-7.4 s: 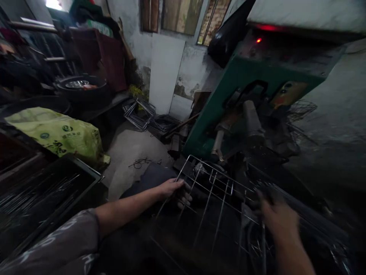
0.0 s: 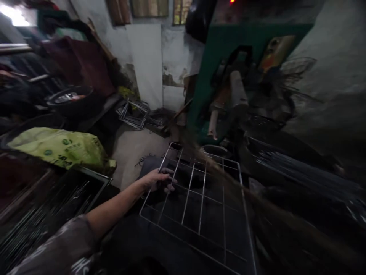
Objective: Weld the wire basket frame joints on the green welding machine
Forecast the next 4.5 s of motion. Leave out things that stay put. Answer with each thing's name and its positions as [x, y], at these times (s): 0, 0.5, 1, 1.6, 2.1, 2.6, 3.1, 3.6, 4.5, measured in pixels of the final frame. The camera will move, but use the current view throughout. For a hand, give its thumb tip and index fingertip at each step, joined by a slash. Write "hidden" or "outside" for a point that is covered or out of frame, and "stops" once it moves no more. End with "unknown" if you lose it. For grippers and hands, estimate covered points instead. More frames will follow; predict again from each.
wire basket grid frame: [197, 202] [197, 192] [198, 199] [196, 194] [205, 185] [210, 181] [210, 177] [213, 166] [211, 149]
straight metal wire rod: hidden hidden hidden [205, 189] [213, 183] [216, 178] [216, 173] [218, 164] [219, 148]
left hand: [170, 175]/[173, 173] [168, 176]/[172, 174] [169, 178]/[173, 175] [168, 179]/[171, 175] [172, 173]/[175, 170] [175, 169]/[177, 167] [178, 164]/[180, 162] [183, 155]/[184, 153] [186, 142]/[185, 140]

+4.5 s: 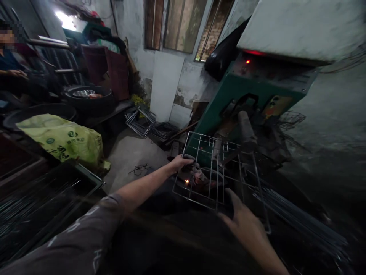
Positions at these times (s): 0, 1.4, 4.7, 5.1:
wire basket grid frame: [216, 173] [212, 145] [191, 164] [196, 175]
straight metal wire rod: [223, 174] [221, 146] hidden hidden
left hand: [195, 161]/[193, 159] [197, 139]/[196, 137] [171, 162]/[171, 162] [174, 170]/[175, 169]
right hand: [222, 210]/[226, 191] [226, 167]/[224, 164] unknown

